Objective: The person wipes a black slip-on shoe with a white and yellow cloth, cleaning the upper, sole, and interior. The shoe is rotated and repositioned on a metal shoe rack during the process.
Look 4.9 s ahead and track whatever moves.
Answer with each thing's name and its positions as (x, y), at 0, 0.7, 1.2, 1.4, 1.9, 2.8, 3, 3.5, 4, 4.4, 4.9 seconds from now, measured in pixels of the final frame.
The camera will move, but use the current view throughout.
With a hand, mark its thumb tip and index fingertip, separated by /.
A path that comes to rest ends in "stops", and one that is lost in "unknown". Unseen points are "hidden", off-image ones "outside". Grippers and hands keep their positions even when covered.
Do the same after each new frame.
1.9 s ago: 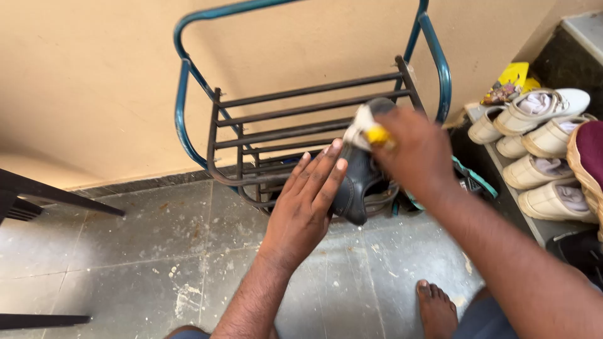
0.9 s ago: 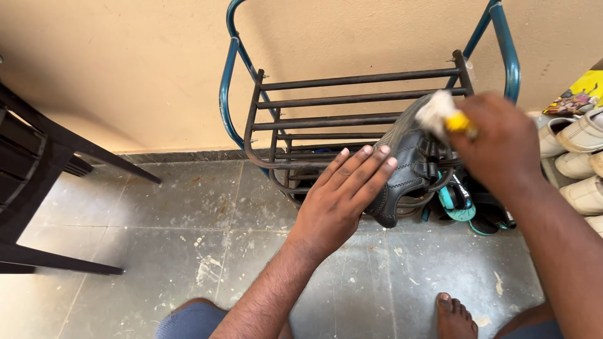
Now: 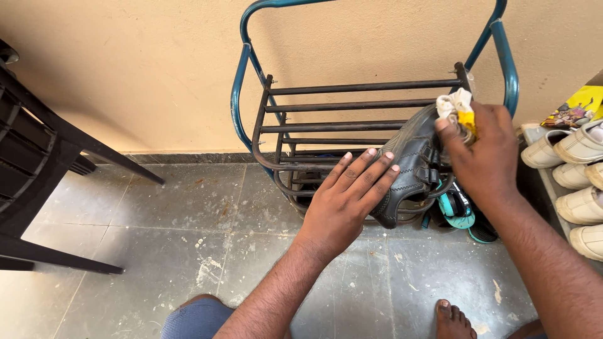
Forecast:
black leather strap shoe: (411, 165) (402, 179) (438, 188) (416, 160) (396, 153) (379, 244) (392, 285) outside (306, 254) hidden hidden
white and yellow cloth: (457, 111) (460, 120) (500, 102) (479, 115) (471, 101) (429, 252) (453, 277) (378, 318) (369, 280) (357, 250) (346, 219)
left hand: (363, 192)/(396, 168) (363, 204)/(377, 163) (406, 217)/(393, 172) (399, 195)/(362, 157) (384, 182)/(356, 157) (399, 231)/(383, 178) (368, 289)/(399, 207) (308, 208)/(299, 169) (311, 217)/(312, 182) (309, 216)/(316, 180) (294, 209)/(304, 187)
right hand: (445, 127)/(470, 112) (453, 125)/(469, 115) (497, 105)/(508, 100) (475, 111)/(485, 114) (461, 108)/(484, 100) (393, 248)/(410, 227) (420, 278)/(424, 254) (366, 335)/(370, 309) (363, 284)/(364, 271) (358, 230)/(362, 213) (339, 220)/(348, 199)

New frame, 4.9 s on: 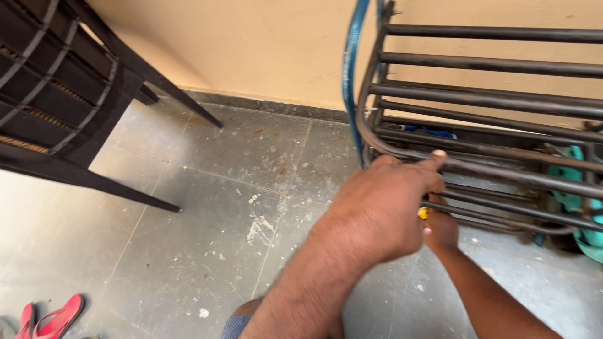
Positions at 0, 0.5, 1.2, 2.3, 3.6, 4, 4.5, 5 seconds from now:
black leather strap shoe: hidden hidden (431, 190) (483, 240) stops
black slip-on shoe: hidden hidden hidden outside outside (594, 131) (602, 104) outside
white and yellow cloth: (424, 214) hidden hidden (539, 252) outside outside outside (560, 178)
left hand: (428, 231)/(441, 196) (411, 223)/(426, 181) (422, 249)/(432, 192) (398, 169)/(352, 175) outside/(602, 120) outside/(542, 159) outside/(512, 102) outside/(590, 92)
right hand: (416, 214)/(430, 189) (390, 216)/(384, 204) (371, 221)/(373, 197) (528, 251)/(540, 241) outside outside outside (569, 211)/(561, 172)

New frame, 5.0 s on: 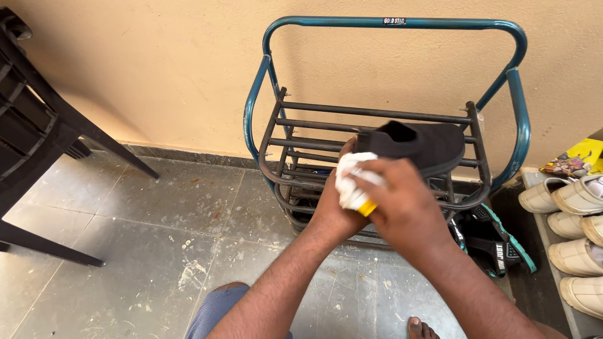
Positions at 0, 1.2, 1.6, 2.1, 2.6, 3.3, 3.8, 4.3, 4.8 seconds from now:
black slip-on shoe: (410, 149) (405, 162) (416, 174) (416, 186) (418, 188) (419, 175) (409, 170) stops
white and yellow cloth: (356, 184) (464, 140) (472, 140) (458, 139) (466, 144) (385, 205) (382, 219) (393, 208) (482, 163)
left hand: (395, 184)/(379, 141) (377, 206)/(358, 148) (373, 204)/(392, 161) (368, 200)/(405, 179) (355, 190)/(409, 166) (373, 203)/(379, 138) (358, 200)/(370, 136) (360, 210)/(366, 151) (360, 211)/(372, 157)
right hand: (367, 203)/(351, 179) (462, 157)/(463, 134) (471, 150)/(476, 127) (478, 154)/(459, 128) (483, 160)/(464, 138) (371, 249)/(365, 239) (362, 252)/(353, 234) (384, 229)/(372, 213) (490, 180)/(489, 146)

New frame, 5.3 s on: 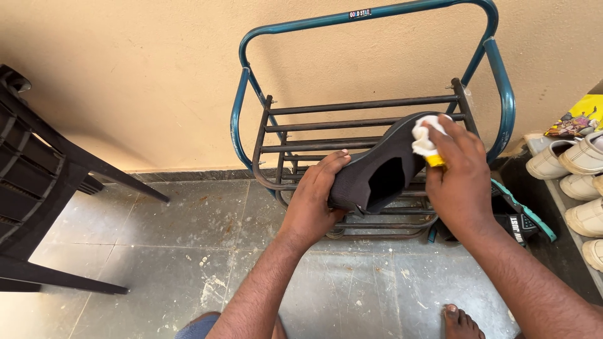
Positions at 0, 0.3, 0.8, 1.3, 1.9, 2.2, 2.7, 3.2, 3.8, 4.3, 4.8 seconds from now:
black slip-on shoe: (386, 168) (388, 165) (384, 169) (381, 168) (382, 170) (379, 165) (373, 156) (373, 160) (365, 158) stops
white and yellow cloth: (429, 139) (461, 138) (473, 144) (465, 140) (446, 143) (449, 142) (469, 158) (470, 187) (403, 227) (405, 221) (401, 228)
left hand: (349, 212)/(350, 157) (352, 213)/(349, 157) (354, 214)/(349, 159) (355, 212)/(349, 158) (356, 214)/(348, 158) (354, 212)/(344, 154) (356, 211)/(326, 155) (363, 205)/(302, 147) (387, 208)/(389, 203) (353, 227)/(377, 203) (359, 262)/(378, 227)
right hand: (438, 170)/(426, 127) (453, 154)/(467, 125) (467, 136)/(474, 119) (460, 144)/(468, 120) (445, 146)/(481, 123) (462, 146)/(469, 130) (493, 142)/(485, 125) (503, 158)/(506, 152) (407, 219)/(402, 194) (431, 201)/(439, 193) (410, 215)/(419, 206)

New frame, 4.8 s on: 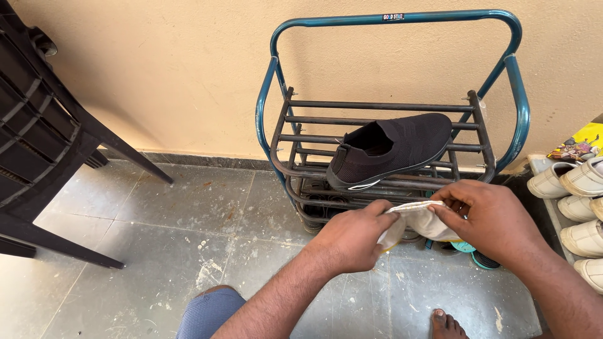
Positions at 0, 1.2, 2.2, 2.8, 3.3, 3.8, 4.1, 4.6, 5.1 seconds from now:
white and yellow cloth: (416, 222) (400, 234) (405, 235) (406, 228) (409, 234) (428, 216) (426, 212) (438, 202) (422, 128)
left hand: (372, 250)/(394, 219) (388, 220)/(394, 213) (385, 227)/(388, 196) (396, 225)/(391, 214) (399, 227)/(397, 214) (398, 236)/(400, 222) (391, 198)/(399, 188) (372, 173)/(358, 171) (379, 187)/(330, 133)
right hand: (427, 210)/(436, 203) (399, 234)/(410, 229) (409, 228)/(414, 212) (419, 226)/(426, 213) (408, 229)/(411, 209) (453, 191)/(443, 192) (464, 204)/(444, 188) (469, 185)/(444, 183) (416, 159)/(431, 115)

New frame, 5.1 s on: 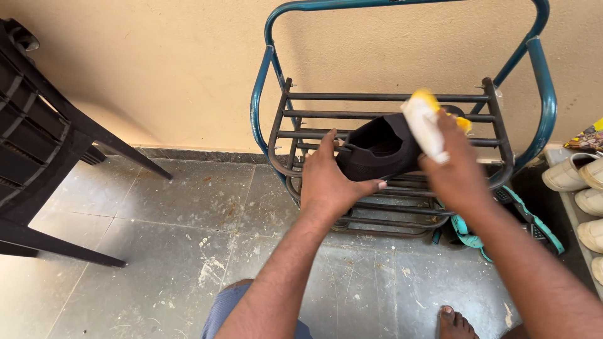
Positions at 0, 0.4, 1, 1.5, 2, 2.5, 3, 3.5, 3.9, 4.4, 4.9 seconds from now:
black slip-on shoe: (396, 145) (388, 141) (386, 131) (388, 129) (397, 128) (396, 129) (392, 129) (390, 134) (392, 131) (392, 126) (391, 133)
white and yellow cloth: (430, 124) (410, 130) (399, 139) (390, 141) (363, 146) (370, 130) (396, 129) (438, 109) (397, 129) (354, 149) (411, 120)
left hand: (384, 189)/(330, 131) (379, 182)/(347, 143) (377, 165)/(346, 144) (373, 163)/(331, 145) (377, 176)/(369, 149) (377, 180)/(346, 139) (380, 176)/(340, 141) (383, 175)/(346, 137) (383, 174)/(349, 140) (377, 175)/(354, 136) (378, 181)/(345, 148)
right hand: (423, 158)/(440, 110) (413, 177)/(399, 126) (407, 188)/(381, 149) (391, 190)/(379, 145) (378, 194)/(345, 161) (401, 161)/(355, 146) (395, 178)/(391, 132) (448, 149)/(440, 108) (414, 176)/(389, 143) (380, 197)/(351, 172) (413, 167)/(400, 134)

